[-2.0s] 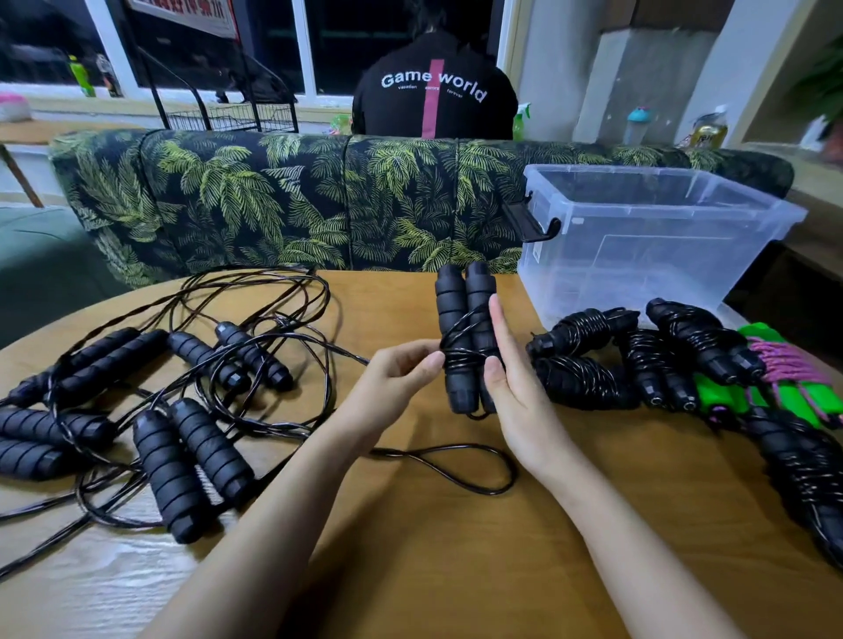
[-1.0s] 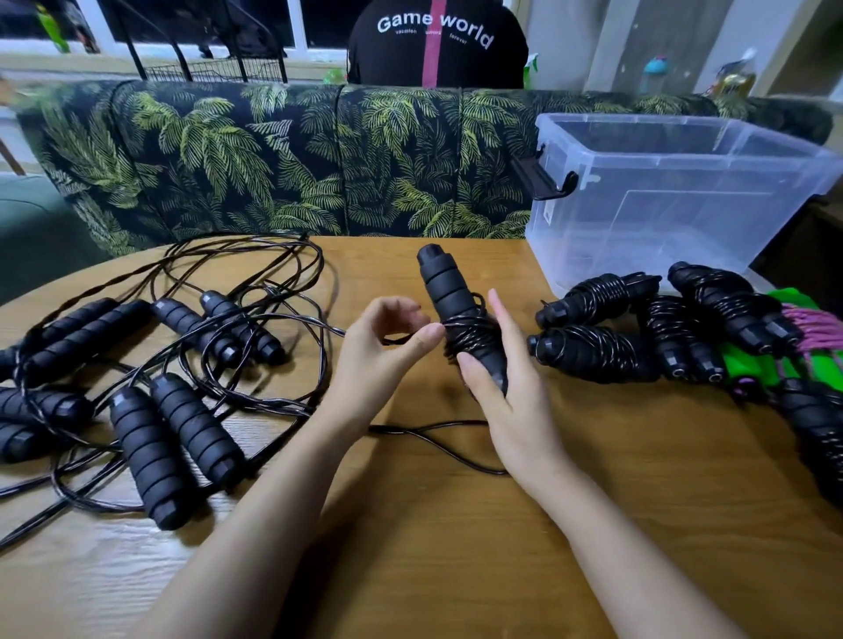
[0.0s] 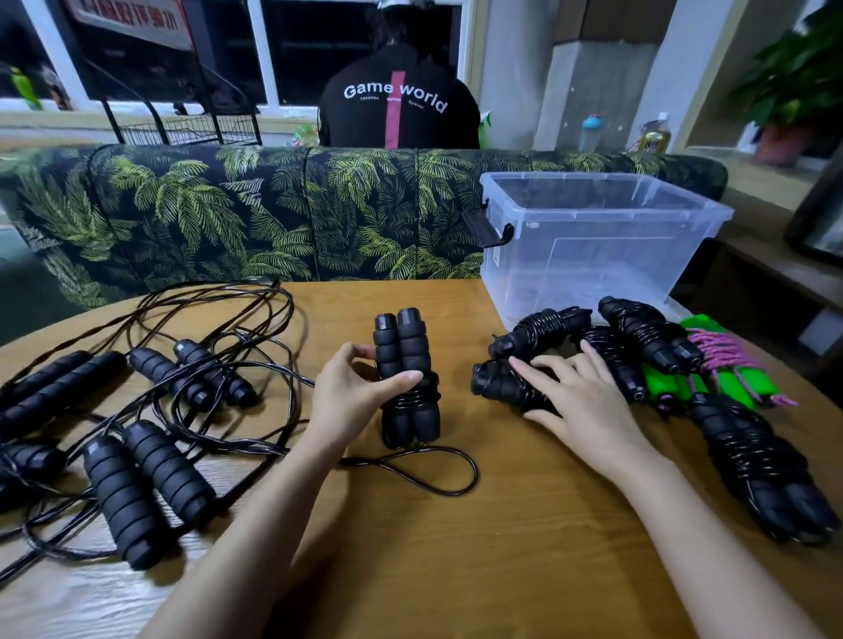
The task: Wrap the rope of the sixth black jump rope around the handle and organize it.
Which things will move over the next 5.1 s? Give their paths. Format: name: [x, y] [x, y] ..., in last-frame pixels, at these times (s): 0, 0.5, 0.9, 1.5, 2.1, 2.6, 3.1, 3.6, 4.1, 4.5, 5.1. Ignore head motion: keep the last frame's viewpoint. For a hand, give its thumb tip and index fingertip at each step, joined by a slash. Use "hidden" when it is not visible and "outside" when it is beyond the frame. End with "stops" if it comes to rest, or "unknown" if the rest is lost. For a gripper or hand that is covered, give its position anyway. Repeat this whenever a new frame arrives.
black jump rope: [407, 379] [418, 373] [412, 367] [411, 361] [411, 362] [409, 363] [410, 363] [408, 364] [415, 364] [412, 366] [401, 367]
bundled black jump rope: [524, 385] [512, 385] [488, 384] [483, 379] [483, 379] [483, 379] [483, 379] [475, 373] [580, 320] stops
bundled black jump rope: [540, 332] [540, 332] [540, 332] [538, 335] [525, 339] [514, 355] [552, 349] [550, 357] stops
left hand: [420, 375]/[382, 359] [436, 371]/[398, 320] [428, 359]/[385, 317] [426, 353]/[381, 315] [425, 354]/[381, 314] [424, 356]/[380, 314] [423, 355]/[380, 315] [421, 357]/[381, 317] [430, 358]/[387, 318] [426, 357]/[383, 318] [408, 355]/[377, 325]
right hand: [525, 416]/[514, 355] [506, 422]/[515, 360] [489, 406]/[491, 345] [560, 355]/[528, 302] [542, 364]/[528, 317] [516, 362]/[506, 322] [539, 359]/[539, 336] [457, 405]/[472, 333] [549, 338]/[586, 283] [538, 338]/[565, 286] [400, 377]/[418, 322]

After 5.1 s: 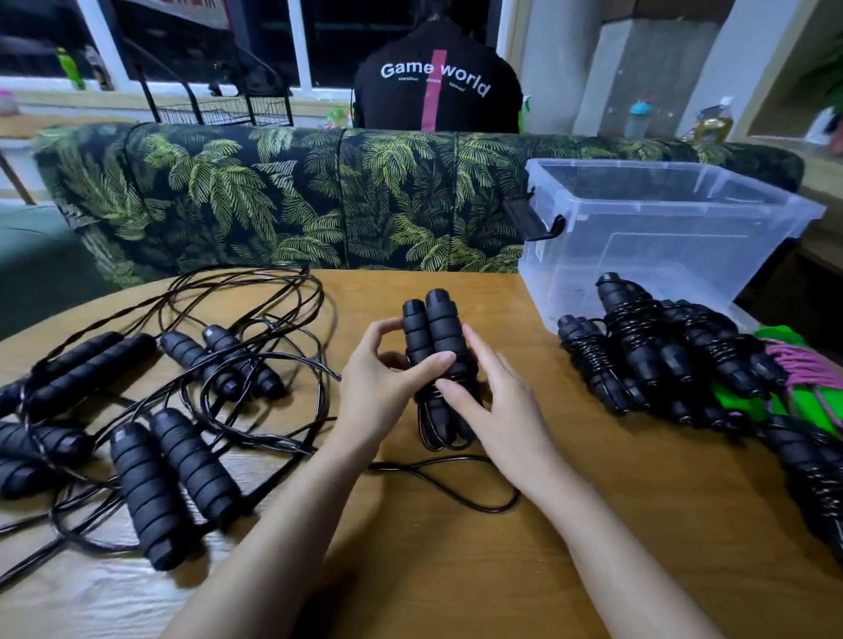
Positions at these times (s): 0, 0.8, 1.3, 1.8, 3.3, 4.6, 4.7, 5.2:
black jump rope: [440, 369] [457, 371] [469, 366] [452, 363] [466, 369] [464, 380] [463, 380] [458, 374]
left hand: [450, 357]/[415, 321] [442, 374]/[424, 318] [447, 376]/[437, 319] [438, 370]/[430, 324] [448, 379]/[433, 332] [441, 384]/[434, 375] [432, 378]/[424, 381] [441, 375]/[429, 378]
right hand: [439, 380]/[460, 320] [473, 377]/[478, 329] [440, 401]/[486, 332] [444, 391]/[465, 338] [430, 414]/[489, 335] [459, 392]/[486, 333] [465, 390]/[485, 334] [482, 373]/[484, 327]

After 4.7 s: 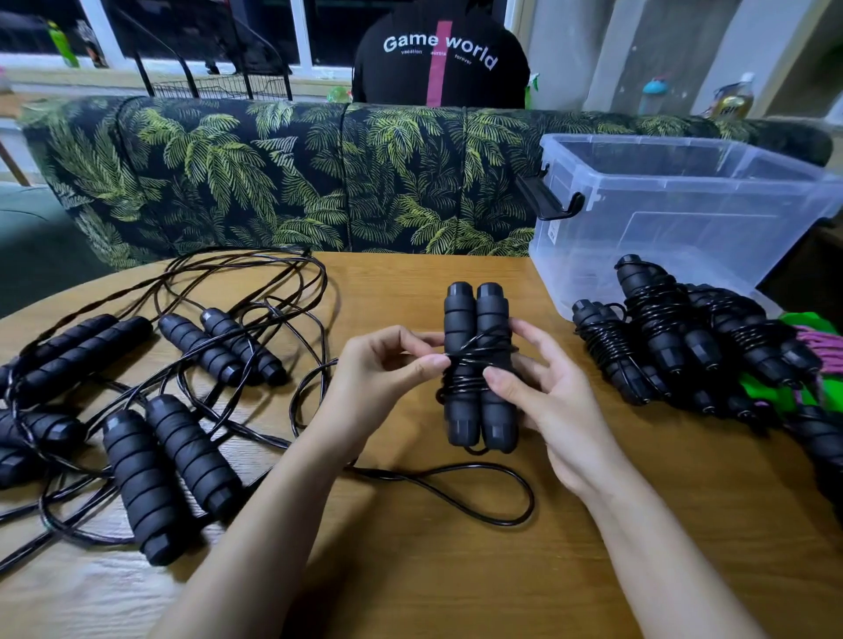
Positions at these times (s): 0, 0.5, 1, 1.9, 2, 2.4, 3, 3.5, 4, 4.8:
black jump rope: [478, 366] [472, 361] [487, 350] [473, 351] [470, 351] [467, 354] [472, 362] [465, 360] [473, 357] [481, 361]
left hand: [445, 364]/[436, 368] [454, 361]/[441, 364] [466, 365]/[470, 348] [453, 350]/[451, 316] [447, 351]/[452, 316] [455, 354]/[445, 320] [446, 352]/[441, 328] [450, 345]/[426, 324] [473, 360]/[439, 336] [458, 357]/[450, 320]
right hand: [481, 378]/[500, 317] [498, 359]/[501, 310] [459, 388]/[511, 311] [470, 376]/[477, 313] [469, 375]/[477, 314] [442, 391]/[483, 309] [459, 385]/[500, 308] [466, 379]/[489, 321] [432, 411]/[502, 316] [461, 385]/[477, 319]

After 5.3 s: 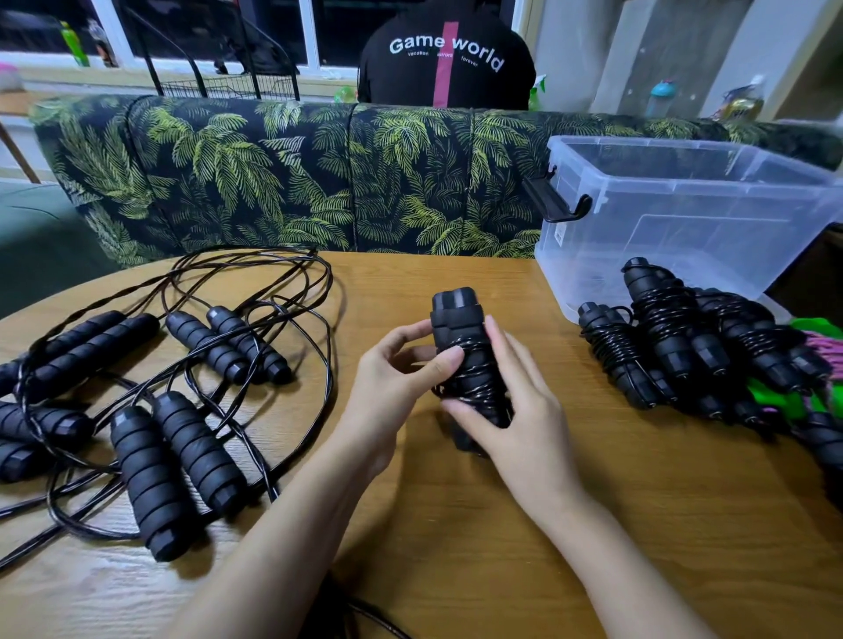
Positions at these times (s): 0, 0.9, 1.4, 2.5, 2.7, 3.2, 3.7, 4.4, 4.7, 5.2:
left hand: [460, 355]/[442, 323] [447, 347]/[436, 320] [472, 365]/[453, 320] [441, 350]/[436, 302] [458, 351]/[439, 301] [449, 349]/[443, 321] [442, 343]/[440, 316] [457, 346]/[437, 326] [458, 347]/[447, 320] [450, 337]/[444, 307]
right hand: [440, 400]/[487, 312] [480, 374]/[503, 302] [434, 418]/[506, 311] [456, 395]/[479, 317] [468, 381]/[487, 311] [441, 399]/[494, 306] [450, 393]/[475, 314] [437, 414]/[476, 320] [448, 401]/[489, 314] [447, 401]/[469, 325]

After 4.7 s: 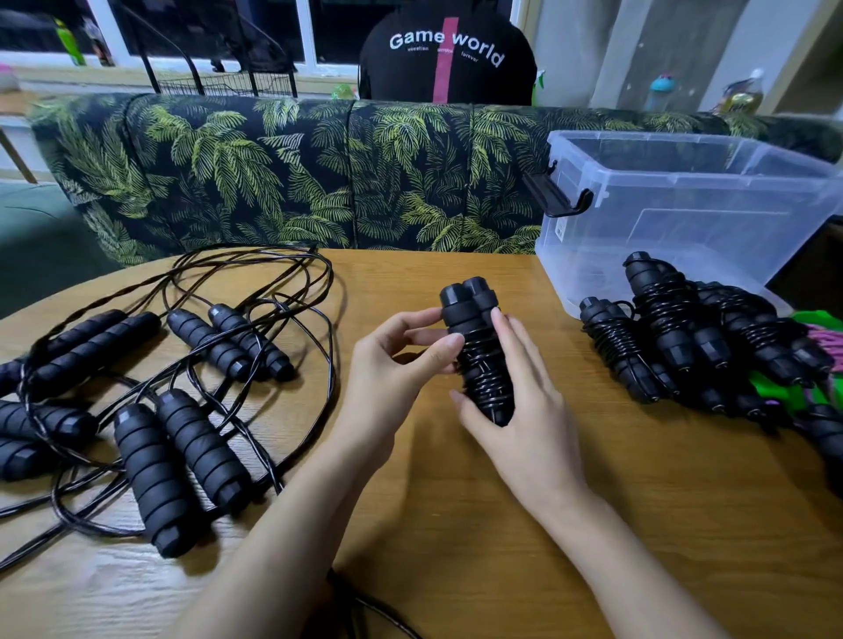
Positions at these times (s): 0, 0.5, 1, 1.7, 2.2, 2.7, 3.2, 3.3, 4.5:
black jump rope: [482, 354] [472, 363] [500, 348] [475, 366] [452, 370] [477, 366] [456, 382] [458, 385] [452, 394]
left hand: [461, 342]/[450, 316] [454, 332]/[447, 303] [466, 349]/[436, 294] [442, 331]/[447, 324] [440, 339]/[431, 318] [460, 337]/[449, 324] [420, 336]/[419, 327] [419, 340]/[423, 331] [408, 361]/[427, 359]
right hand: [451, 396]/[492, 309] [451, 396]/[472, 320] [476, 380]/[493, 310] [469, 380]/[472, 321] [468, 373]/[459, 313] [450, 415]/[472, 320] [440, 432]/[446, 334] [442, 438]/[445, 332] [432, 435]/[443, 346]

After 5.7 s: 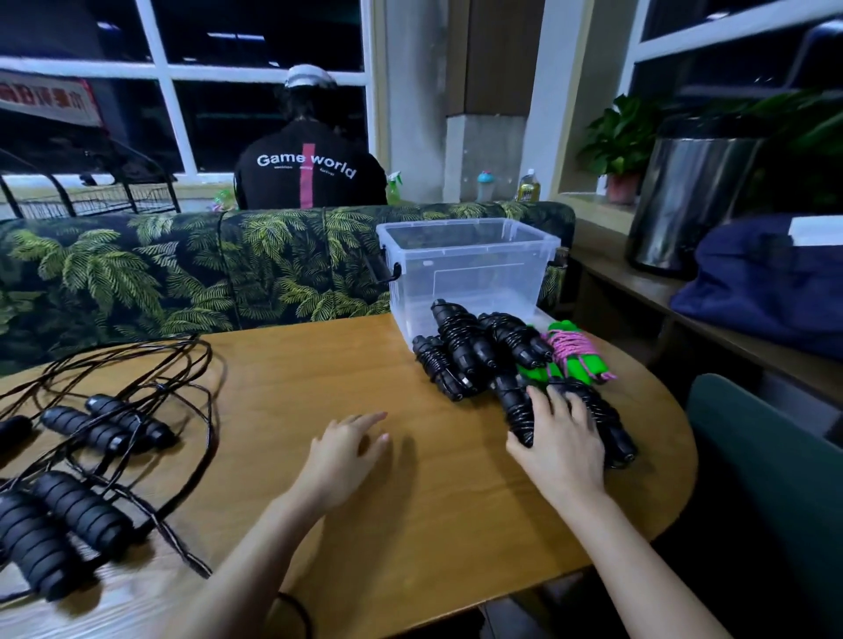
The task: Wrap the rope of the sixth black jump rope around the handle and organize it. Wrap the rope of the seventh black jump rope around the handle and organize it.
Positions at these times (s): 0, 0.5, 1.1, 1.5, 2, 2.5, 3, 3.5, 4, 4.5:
black jump rope: [61, 530] [61, 530] [45, 526] [116, 458] [327, 429] [324, 435] [333, 423] [293, 458] [296, 437] [304, 422]
left hand: [386, 432]/[385, 411] [340, 429]/[337, 399] [77, 513]/[40, 494] [109, 479]/[65, 457] [315, 428]/[301, 412] [344, 439]/[312, 405] [339, 461]/[337, 423] [267, 495]/[276, 450] [286, 462]/[283, 435] [300, 451]/[296, 421]
right hand: [506, 425]/[533, 379] [426, 427]/[440, 378] [94, 525]/[107, 470] [146, 473]/[153, 434] [333, 447]/[355, 434] [390, 428]/[378, 427] [386, 408]/[344, 382] [361, 430]/[354, 423] [392, 423]/[414, 430] [299, 449]/[315, 464]

